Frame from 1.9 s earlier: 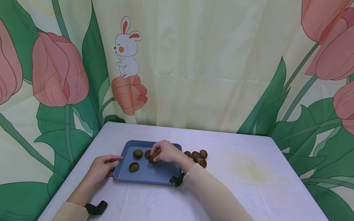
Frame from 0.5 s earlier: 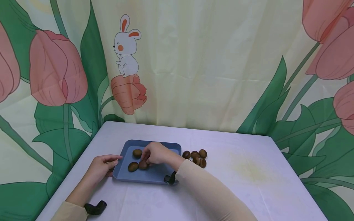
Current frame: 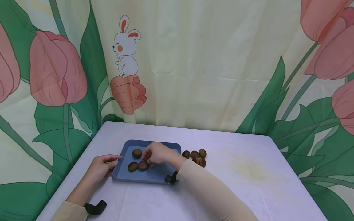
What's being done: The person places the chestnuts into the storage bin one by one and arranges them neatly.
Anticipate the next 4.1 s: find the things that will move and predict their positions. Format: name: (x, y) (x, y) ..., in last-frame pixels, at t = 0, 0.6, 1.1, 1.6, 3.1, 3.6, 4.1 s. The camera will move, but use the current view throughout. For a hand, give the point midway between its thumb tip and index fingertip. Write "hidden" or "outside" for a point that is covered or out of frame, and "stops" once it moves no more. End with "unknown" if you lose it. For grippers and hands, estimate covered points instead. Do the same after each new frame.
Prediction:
right hand: (147, 163) (152, 155) (161, 153) (177, 150) (205, 152) stops

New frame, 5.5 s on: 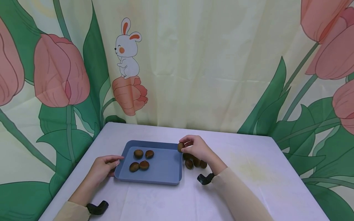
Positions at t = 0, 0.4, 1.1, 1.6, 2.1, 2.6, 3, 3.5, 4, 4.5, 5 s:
brown chestnut: (181, 147) (168, 148) (159, 151) (157, 153) stops
right hand: (182, 147) (169, 148) (159, 151) (157, 154) (154, 155) (157, 153) (160, 151) (164, 148) (177, 144) (193, 148) (205, 156)

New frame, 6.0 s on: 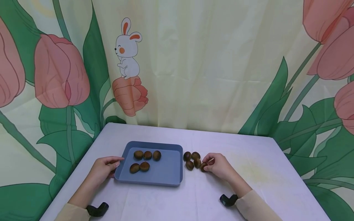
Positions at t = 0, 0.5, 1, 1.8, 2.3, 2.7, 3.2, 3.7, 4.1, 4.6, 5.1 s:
brown chestnut: (204, 167) (200, 163) (184, 161) (163, 162) (159, 165) (158, 168) (157, 167) stops
right hand: (206, 167) (203, 163) (186, 161) (164, 161) (160, 165) (159, 167) (157, 166) (157, 166) (162, 161) (172, 155) (188, 152)

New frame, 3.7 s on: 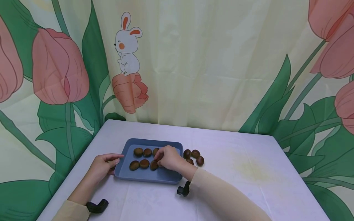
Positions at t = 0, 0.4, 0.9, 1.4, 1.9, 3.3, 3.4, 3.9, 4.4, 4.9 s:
brown chestnut: (200, 161) (200, 161) (200, 161) (200, 161) (200, 161) (200, 165) (200, 165) (199, 166) (192, 159) (180, 152)
right hand: (158, 163) (162, 159) (172, 153) (188, 150) (202, 151) (201, 160) (201, 161) (201, 164) (193, 157) (181, 150)

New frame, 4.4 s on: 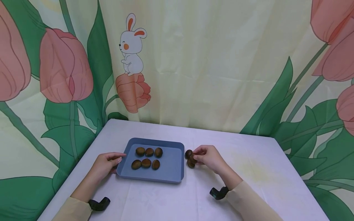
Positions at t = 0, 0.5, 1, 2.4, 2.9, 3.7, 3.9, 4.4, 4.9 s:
brown chestnut: (194, 158) (182, 152) (171, 149) (168, 153) stops
right hand: (195, 157) (183, 150) (171, 148) (171, 152) (171, 152) (186, 146) (191, 145) (201, 150) (198, 155)

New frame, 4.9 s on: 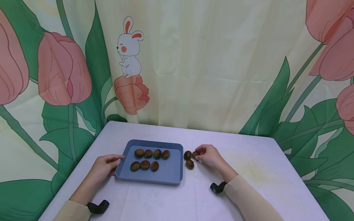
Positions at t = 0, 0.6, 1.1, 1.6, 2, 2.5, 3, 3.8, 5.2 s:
brown chestnut: (196, 155) (197, 154) (190, 153) (182, 155) (172, 157) (165, 162) (164, 166) stops
right hand: (197, 156) (198, 155) (192, 155) (183, 155) (173, 158) (166, 164) (165, 167) (169, 162) (193, 155)

